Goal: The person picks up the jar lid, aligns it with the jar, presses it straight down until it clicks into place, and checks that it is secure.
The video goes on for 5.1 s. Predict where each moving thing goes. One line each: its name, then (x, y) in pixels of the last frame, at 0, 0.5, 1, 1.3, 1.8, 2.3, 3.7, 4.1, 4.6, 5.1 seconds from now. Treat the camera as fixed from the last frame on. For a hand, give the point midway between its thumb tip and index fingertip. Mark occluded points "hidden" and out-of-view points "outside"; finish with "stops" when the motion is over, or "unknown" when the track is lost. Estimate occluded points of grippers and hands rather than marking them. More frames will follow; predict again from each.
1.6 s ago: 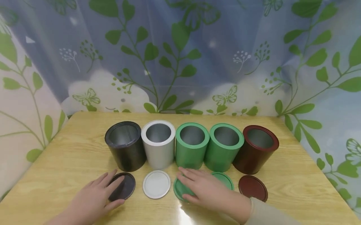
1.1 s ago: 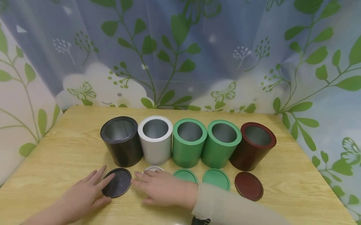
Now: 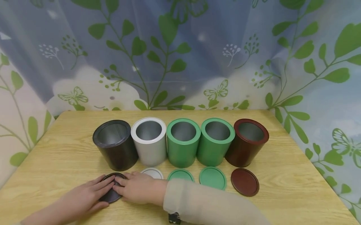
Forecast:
black jar lid: (112, 187) (113, 186) (112, 185) (112, 185) (109, 183) (109, 179) (112, 151) (114, 143) (115, 140) (116, 137)
left hand: (117, 189) (117, 188) (115, 187) (113, 188) (113, 184) (111, 181) (113, 157) (114, 149) (116, 145) (116, 142)
right hand: (120, 189) (121, 186) (120, 185) (119, 185) (118, 184) (117, 180) (122, 154) (122, 146) (122, 142) (121, 141)

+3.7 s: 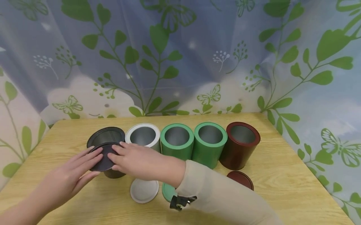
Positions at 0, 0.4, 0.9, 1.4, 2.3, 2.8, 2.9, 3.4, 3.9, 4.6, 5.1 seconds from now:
black jar lid: (104, 157) (106, 149) (108, 146) (109, 143) (109, 141) stops
left hand: (106, 163) (107, 155) (110, 151) (110, 149) (109, 146) (110, 146) (109, 147) (112, 145) stops
right hand: (115, 160) (116, 152) (116, 148) (115, 147) stops

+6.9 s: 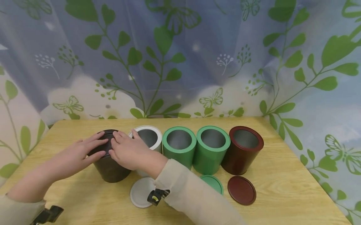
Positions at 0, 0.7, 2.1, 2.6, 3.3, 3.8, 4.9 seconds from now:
left hand: (112, 145) (111, 143) (112, 150) (116, 160) (127, 178) (131, 189) (142, 195)

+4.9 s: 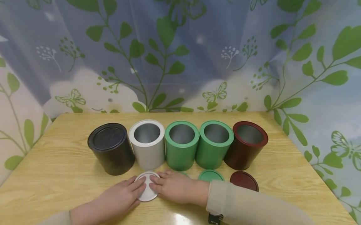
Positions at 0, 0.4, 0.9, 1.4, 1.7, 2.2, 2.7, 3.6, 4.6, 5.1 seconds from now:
white jar lid: (147, 186) (147, 185) (147, 184) (147, 181) (146, 177) (145, 163) (147, 150) (148, 135) stops
left hand: (145, 189) (145, 188) (146, 185) (144, 184) (143, 180) (141, 168) (144, 155) (146, 140) (146, 137) (149, 136)
right hand: (155, 185) (155, 184) (155, 183) (155, 180) (156, 177) (156, 165) (156, 153) (155, 138) (154, 135) (153, 133)

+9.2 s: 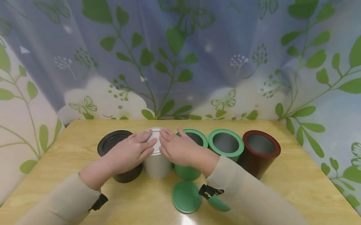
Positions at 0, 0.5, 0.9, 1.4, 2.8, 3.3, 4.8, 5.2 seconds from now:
left hand: (156, 144) (157, 144) (159, 144) (158, 144) (159, 155) (166, 176) (184, 197) (182, 195)

